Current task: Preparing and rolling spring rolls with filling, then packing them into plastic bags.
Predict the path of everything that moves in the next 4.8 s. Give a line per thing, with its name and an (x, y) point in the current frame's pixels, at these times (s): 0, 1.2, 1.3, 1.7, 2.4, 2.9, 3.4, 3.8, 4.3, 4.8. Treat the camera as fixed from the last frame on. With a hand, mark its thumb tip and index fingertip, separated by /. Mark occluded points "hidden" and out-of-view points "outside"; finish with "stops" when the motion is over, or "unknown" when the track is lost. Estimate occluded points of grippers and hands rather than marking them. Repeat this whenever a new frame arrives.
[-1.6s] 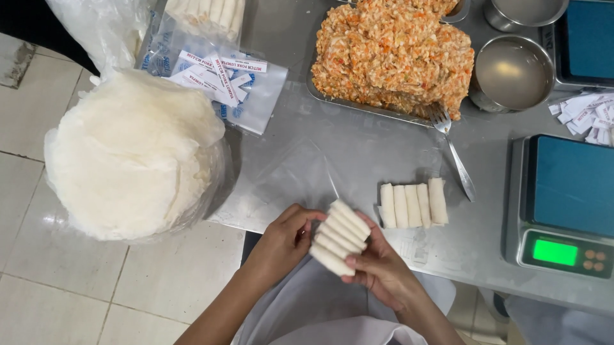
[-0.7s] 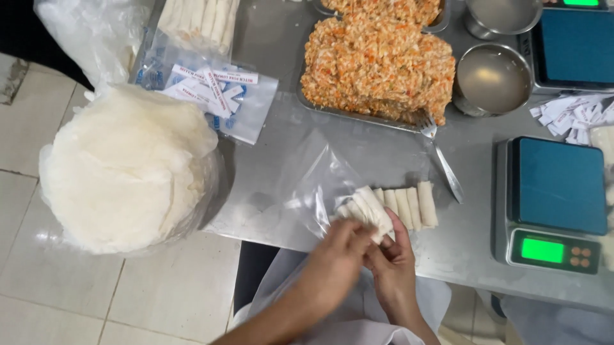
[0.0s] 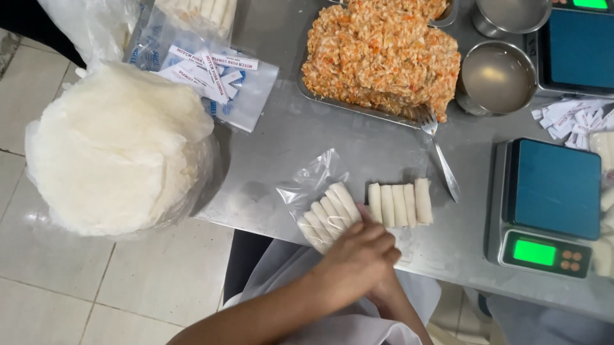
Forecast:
bunch of white spring rolls: (329, 218) (308, 187) stops
bunch of white spring rolls: (399, 203) (400, 203) (405, 204) (410, 204) (415, 277) (418, 265) (423, 255) (430, 260) (432, 247) (451, 265)
left hand: (382, 257)/(389, 250) (376, 209)/(380, 208) (369, 208)/(371, 205) (389, 224)/(383, 184) (374, 216)/(397, 211) (402, 250)/(410, 239) (399, 223)/(403, 210) (396, 221)/(417, 219) (399, 234)/(416, 214) (403, 246)/(445, 228)
right hand: (358, 256)/(366, 213) (411, 200)/(431, 179) (423, 204)/(440, 179) (408, 219)/(402, 195) (404, 262)/(398, 255) (404, 251)/(402, 234) (410, 240)/(409, 228) (418, 250)/(421, 238) (422, 237)/(424, 225) (443, 258)/(446, 245)

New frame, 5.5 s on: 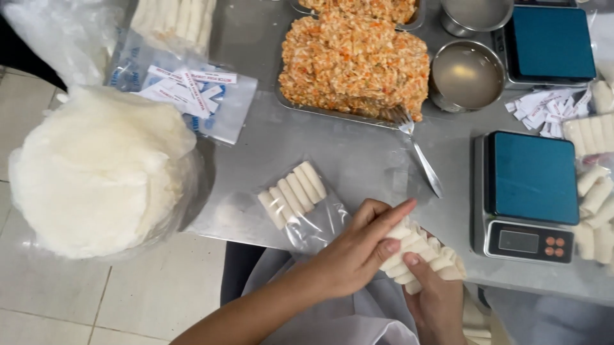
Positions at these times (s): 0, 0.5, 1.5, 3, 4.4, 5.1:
bunch of white spring rolls: (293, 194) (293, 194) (293, 194) (324, 161) (312, 159) (312, 159)
clear plastic bag: (306, 211) (306, 211) (320, 213) (327, 194) (316, 188) (319, 187)
bunch of white spring rolls: (420, 256) (357, 210) (369, 265) (325, 206) (317, 202) (318, 196)
left hand: (399, 245)/(411, 200) (334, 236)/(321, 170) (347, 292)/(355, 267) (319, 163)/(321, 136) (310, 232)/(305, 192) (321, 221)/(316, 177)
right hand: (407, 254)/(411, 221) (355, 237)/(408, 213) (362, 294)/(391, 251) (366, 258)/(369, 235) (325, 234)/(349, 196) (330, 242)/(342, 202)

